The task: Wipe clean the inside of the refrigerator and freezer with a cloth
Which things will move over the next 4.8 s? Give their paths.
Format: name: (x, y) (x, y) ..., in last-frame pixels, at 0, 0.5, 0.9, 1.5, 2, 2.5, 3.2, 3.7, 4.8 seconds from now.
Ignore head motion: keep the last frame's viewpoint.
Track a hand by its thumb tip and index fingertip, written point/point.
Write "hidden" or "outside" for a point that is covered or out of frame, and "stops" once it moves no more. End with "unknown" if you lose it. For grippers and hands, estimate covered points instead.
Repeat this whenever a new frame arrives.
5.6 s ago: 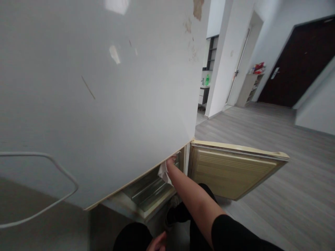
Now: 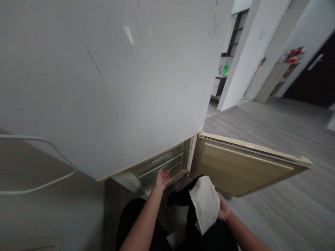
white cleaning cloth: (205, 202) (203, 202) (203, 201) (208, 201) (212, 200) (228, 209) (222, 204) (224, 203) (173, 191)
white plastic freezer drawer: (159, 173) (161, 168) (162, 165) (169, 179) stops
left hand: (162, 168)/(165, 167) (160, 162)/(162, 164) (159, 165)/(161, 166) (171, 191)/(175, 194) (173, 198)/(175, 200) (173, 197)/(177, 201) (197, 246)/(194, 243) (196, 239)/(191, 241) (167, 195)/(161, 189)
right hand: (211, 191)/(205, 193) (209, 190)/(204, 194) (209, 188)/(204, 193) (213, 190)/(209, 194) (217, 191)/(213, 194) (234, 202)/(230, 201) (232, 198)/(226, 198) (233, 198)/(227, 197) (180, 184)/(170, 186)

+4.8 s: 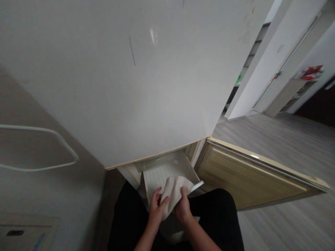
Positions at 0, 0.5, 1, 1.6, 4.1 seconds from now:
white cleaning cloth: (174, 193) (169, 198) (171, 197) (173, 203) (192, 210)
left hand: (168, 196)/(162, 188) (164, 190)/(164, 188) (164, 193)/(162, 192) (166, 195)/(164, 194) (193, 211)/(189, 195)
right hand: (182, 186)/(172, 187) (174, 192)/(166, 194) (180, 192)/(176, 190) (178, 199)/(180, 200) (179, 221)/(174, 213)

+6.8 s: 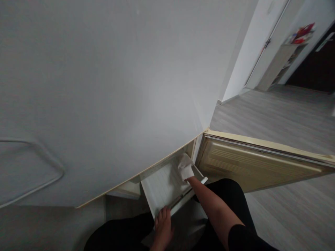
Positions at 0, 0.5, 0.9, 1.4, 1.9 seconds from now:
white cleaning cloth: hidden hidden (166, 174) (165, 178) (173, 170)
left hand: (168, 229)/(169, 209) (174, 231)/(168, 211) stops

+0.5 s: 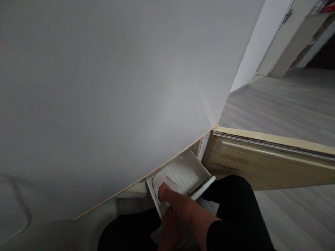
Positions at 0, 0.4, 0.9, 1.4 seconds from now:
white cleaning cloth: hidden (171, 172) (170, 175) (179, 167)

